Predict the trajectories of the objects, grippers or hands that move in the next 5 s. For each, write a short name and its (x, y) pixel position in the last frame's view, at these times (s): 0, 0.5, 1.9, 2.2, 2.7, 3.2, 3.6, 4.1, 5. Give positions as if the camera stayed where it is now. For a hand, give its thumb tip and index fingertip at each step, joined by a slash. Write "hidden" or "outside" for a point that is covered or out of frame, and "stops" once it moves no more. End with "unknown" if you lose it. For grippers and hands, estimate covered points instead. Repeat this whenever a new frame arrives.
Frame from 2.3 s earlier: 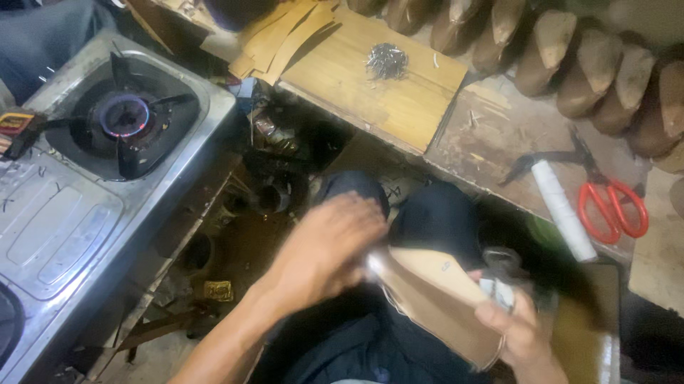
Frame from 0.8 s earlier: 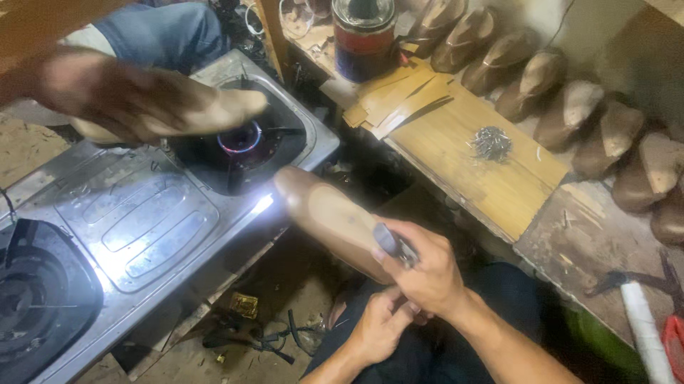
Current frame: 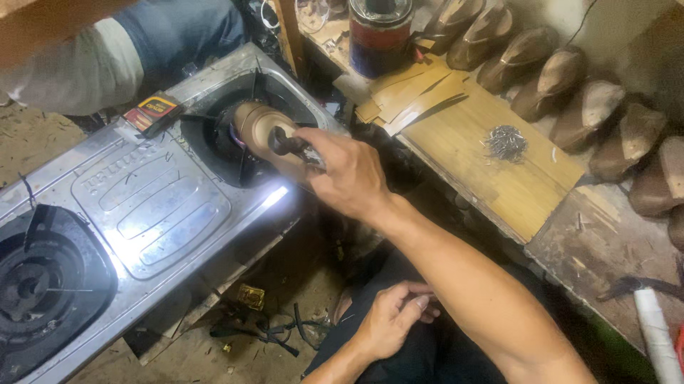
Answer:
brown leather shoe on a last: (271, 139) (356, 296) outside outside outside outside outside outside outside
pincers with white-wrapped handles: (299, 149) (451, 284) outside outside outside outside outside outside outside
left hand: (421, 300)/(432, 293) (306, 311)/(315, 236) (524, 367)/(519, 332) (531, 380)/(525, 345) outside/(530, 350) outside/(533, 356) outside/(537, 356) (536, 376)/(528, 354) outside/(541, 367)
right hand: (307, 164)/(297, 129) (435, 307)/(425, 273) outside/(540, 378) outside outside/(554, 383) outside outside outside outside/(574, 371)

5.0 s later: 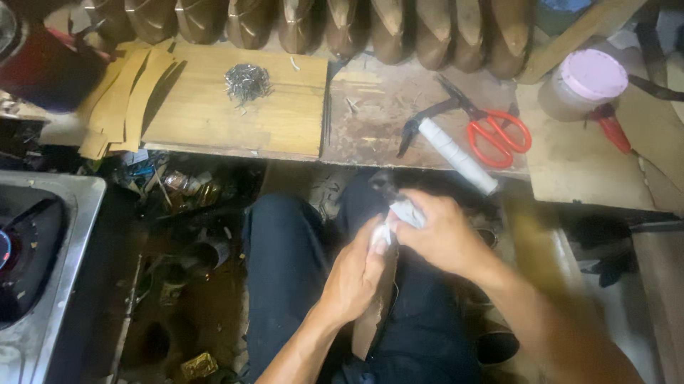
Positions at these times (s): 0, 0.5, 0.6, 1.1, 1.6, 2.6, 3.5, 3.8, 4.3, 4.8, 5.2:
brown leather shoe on a last: (376, 297) (382, 303) (385, 310) (375, 297) (380, 296) (382, 318) (376, 298) (380, 307) (385, 324) (375, 304) (385, 314)
pincers with white-wrapped handles: (402, 208) (427, 277) (434, 269) (409, 258) (418, 261) (429, 262) (407, 267) (424, 281) (432, 271) (408, 277) (433, 284)
left hand: (379, 245)/(378, 217) (392, 248)/(382, 219) (398, 253)/(386, 221) (379, 242)/(382, 223) (386, 238)/(389, 214) (396, 250)/(393, 223) (380, 242)/(387, 223) (379, 249)/(380, 230) (395, 266)/(390, 233) (376, 249)/(382, 228) (387, 264)/(384, 238)
right hand: (391, 221)/(391, 202) (425, 282)/(411, 264) (435, 283)/(419, 249) (410, 268)/(405, 235) (423, 267)/(415, 233) (426, 271)/(418, 246) (410, 282)/(411, 267) (417, 289)/(407, 286) (436, 288)/(412, 256) (409, 287)/(404, 263) (427, 290)/(420, 286)

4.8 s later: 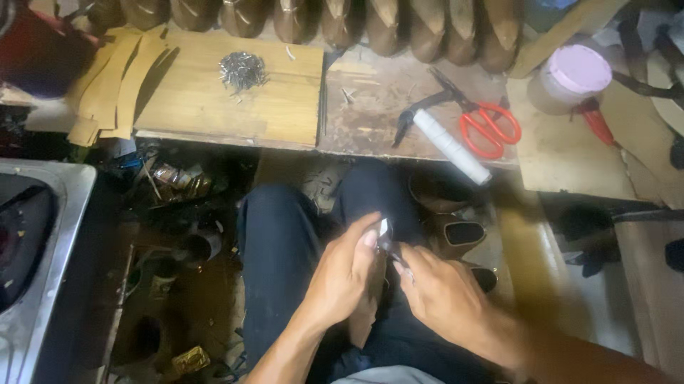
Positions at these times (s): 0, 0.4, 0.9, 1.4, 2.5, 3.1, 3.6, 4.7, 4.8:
brown leather shoe on a last: (370, 291) (379, 300) (364, 291) (360, 289) (355, 290) (348, 272) (349, 271) (347, 253) (347, 254)
pincers with white-wrapped handles: (402, 265) (422, 270) (402, 260) (375, 261) (382, 257) (471, 282) (380, 307) stops
hammer with white-wrapped handle: (442, 140) (442, 140) (442, 140) (442, 140) (442, 140) (442, 140) (442, 140) (441, 211) (463, 227)
left hand: (371, 237)/(377, 217) (381, 252)/(378, 227) (373, 249)/(372, 211) (355, 230)/(364, 219) (340, 236)/(345, 217) (318, 212)/(336, 202) (332, 207)/(340, 200) (298, 183)/(346, 185) (300, 182)/(347, 184)
right hand: (402, 275)/(397, 252) (420, 277)/(413, 274) (400, 271)/(395, 253) (379, 274)/(382, 259) (372, 264)/(383, 279) (404, 263)/(391, 239) (413, 239)/(419, 222) (410, 226)/(394, 231) (432, 226)/(406, 230)

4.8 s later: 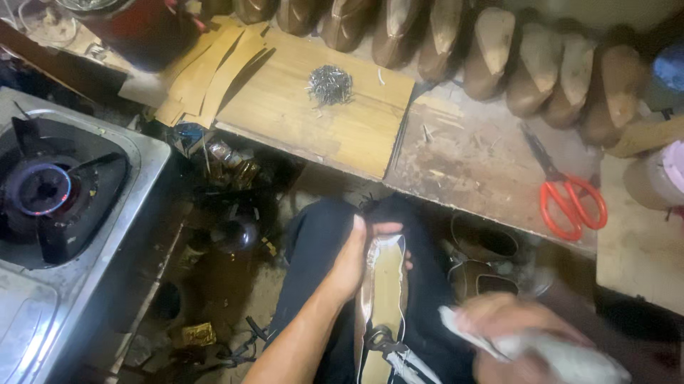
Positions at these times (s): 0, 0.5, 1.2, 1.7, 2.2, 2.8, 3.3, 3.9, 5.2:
brown leather shoe on a last: (384, 304) (382, 300) (382, 305) (382, 303) (383, 304) (382, 305) (384, 305) (382, 300) (408, 355)
hammer with white-wrapped handle: (540, 347) (427, 271) (472, 329) (428, 275) (502, 341) (423, 286) (452, 314) (423, 285) (550, 324)
left hand: (355, 217)/(399, 228) (358, 218)/(397, 224) (347, 219)/(391, 217) (347, 214)/(390, 209) (348, 217)/(389, 210) (345, 212)/(387, 204) (346, 218)/(385, 207) (351, 216)/(387, 207) (418, 312)/(422, 287)
right hand: (498, 328)/(466, 318) (431, 283)/(432, 277) (418, 306)/(419, 280) (421, 300)/(418, 280) (442, 320)/(442, 308) (420, 308)/(422, 294) (430, 325)/(428, 309) (415, 304)/(416, 279) (526, 357)/(516, 317)

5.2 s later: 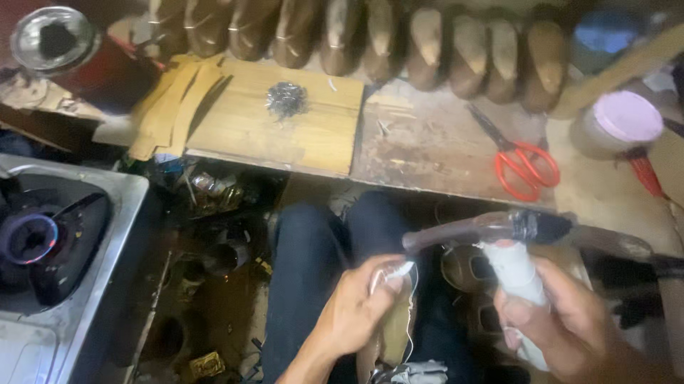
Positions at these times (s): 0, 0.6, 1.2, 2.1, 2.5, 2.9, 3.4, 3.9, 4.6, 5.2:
brown leather shoe on a last: (392, 325) (377, 337) (348, 318) (328, 309) outside outside outside (360, 318) (409, 342) (397, 335)
pincers with white-wrapped handles: (411, 373) (411, 373) (411, 373) (420, 309) (406, 302) (411, 306) (408, 303) (429, 322) (502, 367) (457, 339)
hammer with white-wrapped handle: (515, 272) (498, 173) (483, 168) stops
left hand: (395, 284)/(398, 262) (383, 301)/(376, 265) (334, 262)/(330, 252) (330, 292)/(306, 250) (50, 265)/(2, 208) (4, 240)/outside (19, 271)/outside (370, 315)/(348, 255) (416, 356)/(407, 300) (408, 342)/(393, 292)
right hand: (499, 305)/(488, 274) (499, 203)/(511, 163) (414, 327)/(407, 305) (414, 316)/(398, 289) (398, 311)/(393, 292) (402, 316)/(398, 296) (401, 317)/(397, 296) (432, 341)/(407, 312) (489, 376)/(480, 366) (451, 347)/(437, 310)

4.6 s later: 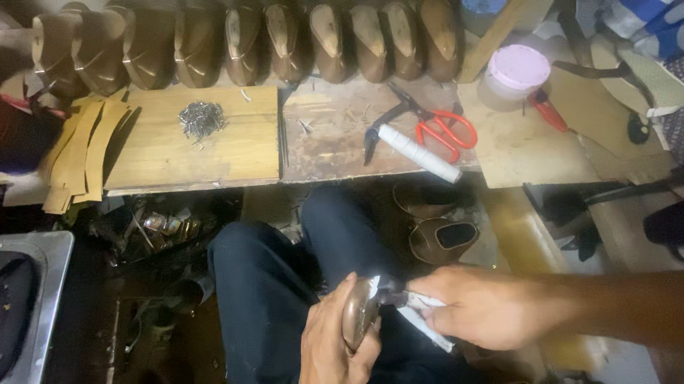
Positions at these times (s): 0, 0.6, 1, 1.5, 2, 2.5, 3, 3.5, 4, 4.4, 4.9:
brown leather shoe on a last: (361, 315) (347, 311) (300, 273) (258, 264) (279, 274) (288, 271) (266, 264) (271, 282) (274, 271) (273, 277) (276, 285)
pincers with white-wrapped handles: (417, 307) (378, 295) (309, 276) (237, 282) (280, 318) (283, 325) (238, 297) (271, 325) (262, 300) (262, 329) (273, 312)
left hand: (372, 326)/(350, 276) (361, 315)/(333, 271) (325, 277)/(273, 233) (228, 256)/(239, 219) (269, 281)/(266, 241) (300, 286)/(283, 239) (250, 264)/(257, 220) (267, 283)/(257, 240) (256, 283)/(262, 232) (261, 282)/(253, 242) (262, 282)/(261, 233)
right hand: (430, 323)/(424, 318) (400, 308)/(382, 278) (362, 273)/(337, 236) (306, 266)/(278, 232) (334, 294)/(337, 294) (377, 281)/(319, 247) (315, 264)/(282, 230) (329, 299)/(328, 293) (328, 268)/(295, 234) (323, 301)/(287, 262) (322, 285)/(296, 248)

